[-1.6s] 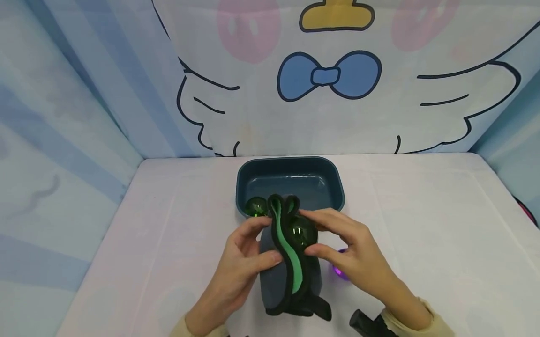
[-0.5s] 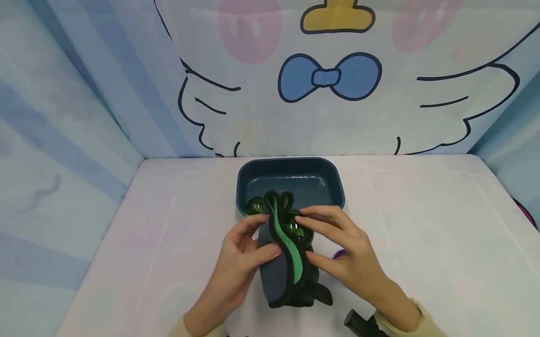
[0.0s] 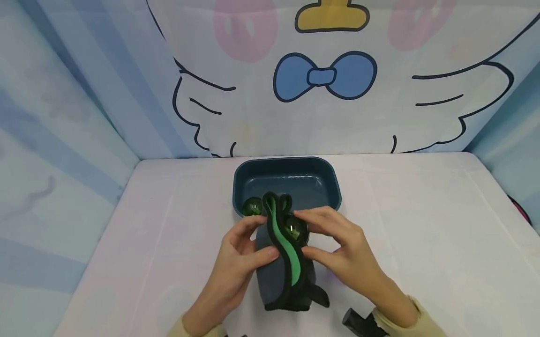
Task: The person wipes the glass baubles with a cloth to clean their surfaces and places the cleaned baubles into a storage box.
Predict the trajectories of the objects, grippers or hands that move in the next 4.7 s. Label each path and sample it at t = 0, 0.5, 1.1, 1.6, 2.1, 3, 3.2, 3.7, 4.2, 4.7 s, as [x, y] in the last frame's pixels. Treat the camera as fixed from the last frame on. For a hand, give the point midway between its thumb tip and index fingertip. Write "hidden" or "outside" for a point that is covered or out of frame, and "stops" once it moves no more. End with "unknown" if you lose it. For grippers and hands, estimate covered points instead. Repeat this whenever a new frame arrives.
right hand: [298, 230] [297, 228] [298, 232] [298, 228] [297, 232] [299, 233] [300, 230] [300, 224] [304, 228] [301, 218]

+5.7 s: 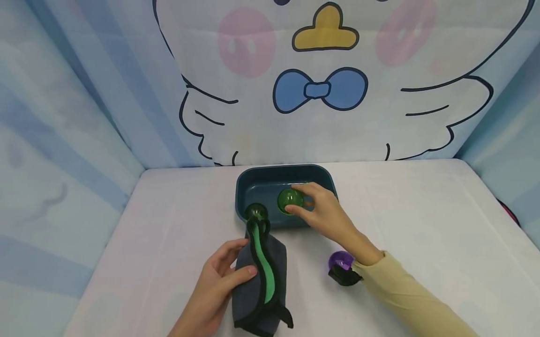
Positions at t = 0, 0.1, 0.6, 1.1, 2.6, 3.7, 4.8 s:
green glass bauble: [290, 201] [288, 202] [282, 206] [281, 209] [269, 196] stops
purple glass bauble: [341, 263] [341, 263] [341, 263] [341, 263] [341, 263] [344, 264] [323, 240]
right hand: [290, 198] [287, 198] [279, 201] [279, 204] [307, 227] [333, 266] [316, 241]

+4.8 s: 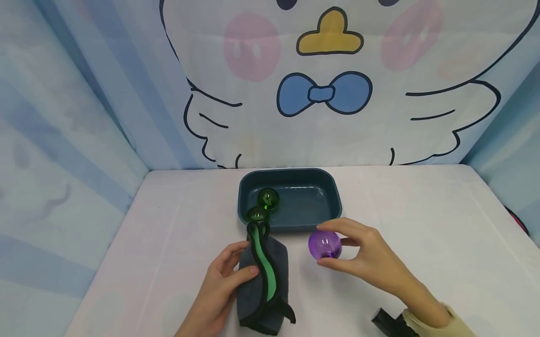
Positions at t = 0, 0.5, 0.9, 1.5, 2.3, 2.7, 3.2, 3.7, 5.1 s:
gray and green cloth: [262, 279] [271, 270] [279, 266] [287, 256] [286, 254] [287, 260] [288, 262] [286, 264] [285, 268]
purple glass bauble: [325, 244] [300, 243] [296, 241] [296, 235] [296, 232] [294, 237] [296, 241] [294, 239] [296, 246]
left hand: [257, 250] [265, 243] [273, 241] [280, 230] [282, 228] [279, 229] [283, 235] [281, 234] [281, 240]
right hand: [318, 246] [296, 245] [292, 243] [294, 234] [297, 232] [295, 235] [298, 243] [295, 237] [299, 249]

